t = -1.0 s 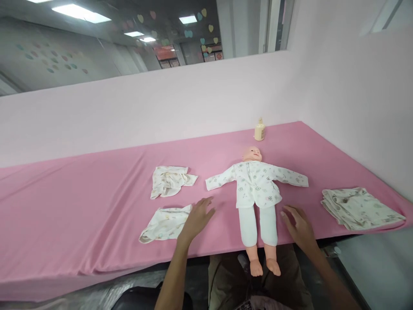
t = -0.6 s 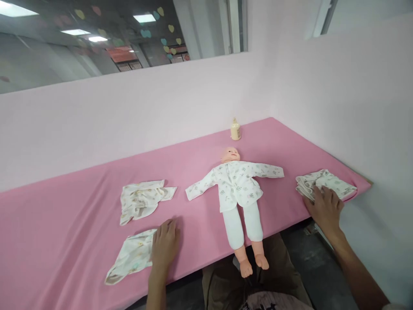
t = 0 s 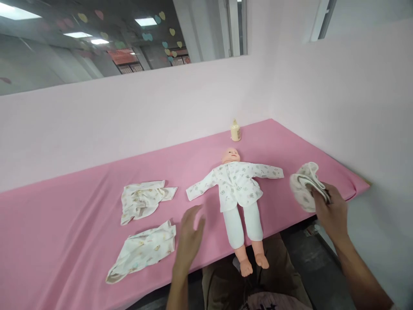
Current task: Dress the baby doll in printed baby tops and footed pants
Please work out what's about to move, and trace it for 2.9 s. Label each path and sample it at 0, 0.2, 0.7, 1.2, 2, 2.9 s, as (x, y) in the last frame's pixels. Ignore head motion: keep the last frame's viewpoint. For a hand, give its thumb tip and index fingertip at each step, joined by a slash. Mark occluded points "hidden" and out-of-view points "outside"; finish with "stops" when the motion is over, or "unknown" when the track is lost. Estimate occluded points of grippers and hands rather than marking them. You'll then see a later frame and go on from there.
white printed baby pants: (308, 186) (256, 202) (241, 206) (234, 202) (251, 170) (233, 183)
left hand: (205, 217)/(204, 207) (256, 214)/(247, 193) (220, 192)/(224, 185) (208, 170)/(220, 172) (203, 145)/(201, 149) (230, 148)/(217, 149)
right hand: (312, 190)/(310, 184) (269, 196)/(267, 194) (260, 188)/(258, 190) (244, 188)/(247, 166) (265, 135)/(264, 132) (245, 140)/(250, 143)

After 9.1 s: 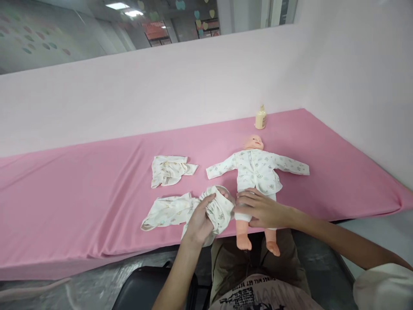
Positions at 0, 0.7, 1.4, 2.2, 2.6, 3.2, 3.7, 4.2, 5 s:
white printed baby pants: (216, 210) (216, 224) (218, 227) (218, 226) (221, 223) (228, 209) (227, 205) (228, 201) (224, 204)
baby doll in printed top: (257, 181) (253, 174) (254, 177) (253, 178) (252, 178) (252, 173) (253, 173) (251, 169) (250, 171)
left hand: (218, 195)/(221, 191) (213, 206)/(220, 193) (219, 212)/(222, 203) (226, 218)/(230, 209) (230, 220)/(235, 214) (230, 235)/(228, 237) (217, 221)/(211, 211) (208, 212)/(199, 203) (235, 212)/(234, 209)
right hand: (247, 218)/(234, 213) (240, 201)/(228, 195) (237, 219)/(224, 220) (229, 238)/(220, 234) (234, 222)/(234, 223) (243, 199)/(247, 199) (244, 214)/(250, 207) (242, 188)/(242, 193) (230, 189)/(232, 192)

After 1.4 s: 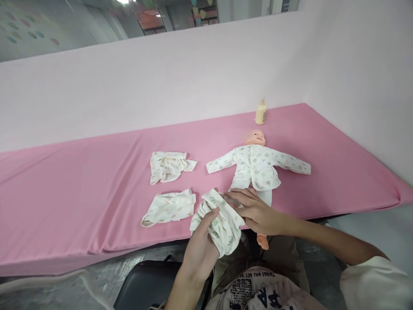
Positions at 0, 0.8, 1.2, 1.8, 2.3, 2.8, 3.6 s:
white printed baby pants: (219, 223) (219, 222) (222, 218) (229, 204) (228, 201) (229, 197) (225, 200)
baby doll in printed top: (256, 173) (255, 173) (254, 174) (254, 169) (255, 169) (252, 164) (252, 167)
left hand: (220, 208)/(224, 199) (228, 214)/(231, 204) (232, 216)/(236, 210) (232, 231)/(230, 233) (218, 217)/(212, 207) (209, 208)/(199, 199) (237, 208)/(235, 205)
right hand: (238, 214)/(226, 216) (231, 234)/(222, 230) (235, 218)/(235, 219) (244, 195)/(248, 195) (245, 209)/(251, 203) (244, 184)/(243, 189) (232, 185)/(234, 187)

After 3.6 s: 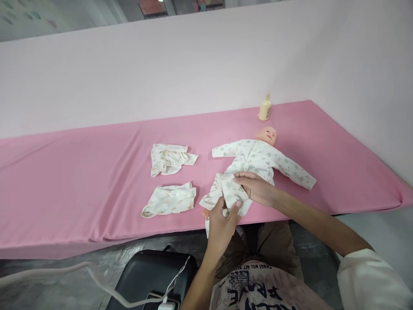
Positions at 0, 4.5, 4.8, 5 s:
left hand: (237, 203)/(235, 200) (206, 197)/(215, 191) (203, 196)/(213, 188) (205, 197)/(209, 185)

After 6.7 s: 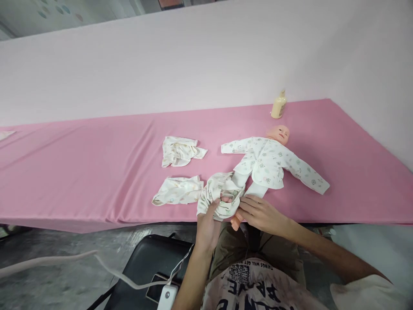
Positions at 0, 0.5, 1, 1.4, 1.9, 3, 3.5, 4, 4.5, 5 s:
white printed baby pants: (221, 195) (227, 205) (224, 210) (229, 208) (233, 206) (234, 202) (235, 203) (235, 204) (238, 205) (244, 198)
left hand: (220, 198)/(222, 193) (231, 208)/(230, 198) (225, 211)/(221, 196) (232, 215)/(233, 203) (240, 211)/(239, 200) (247, 215)/(246, 211) (243, 214)/(244, 209) (245, 215)/(243, 206) (248, 232)/(245, 218) (246, 228)/(242, 220)
right hand: (245, 213)/(237, 212) (253, 209)/(244, 206) (246, 205)/(237, 200) (245, 210)/(245, 211) (250, 222)/(257, 230) (244, 227)/(242, 225) (247, 212)/(241, 204) (242, 220)/(246, 223) (254, 205)/(254, 205) (265, 191)/(266, 190)

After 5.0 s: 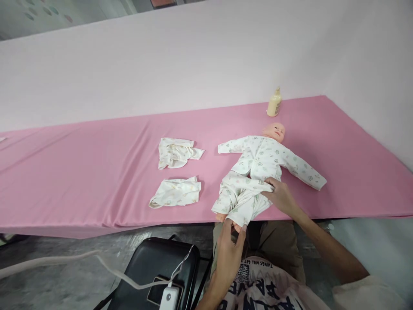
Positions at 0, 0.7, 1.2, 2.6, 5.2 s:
white printed baby pants: (241, 198) (246, 199) (243, 201) (240, 201) (255, 197)
baby doll in printed top: (259, 164) (260, 163) (260, 163) (257, 163) (253, 154)
left hand: (244, 228)/(240, 219) (224, 191)/(226, 184) (234, 174)/(238, 169) (238, 159)/(240, 160) (241, 144)/(235, 143)
right hand: (262, 190)/(264, 189) (278, 188)/(275, 191) (276, 185)/(281, 196) (272, 188)/(266, 182) (265, 141)/(265, 143)

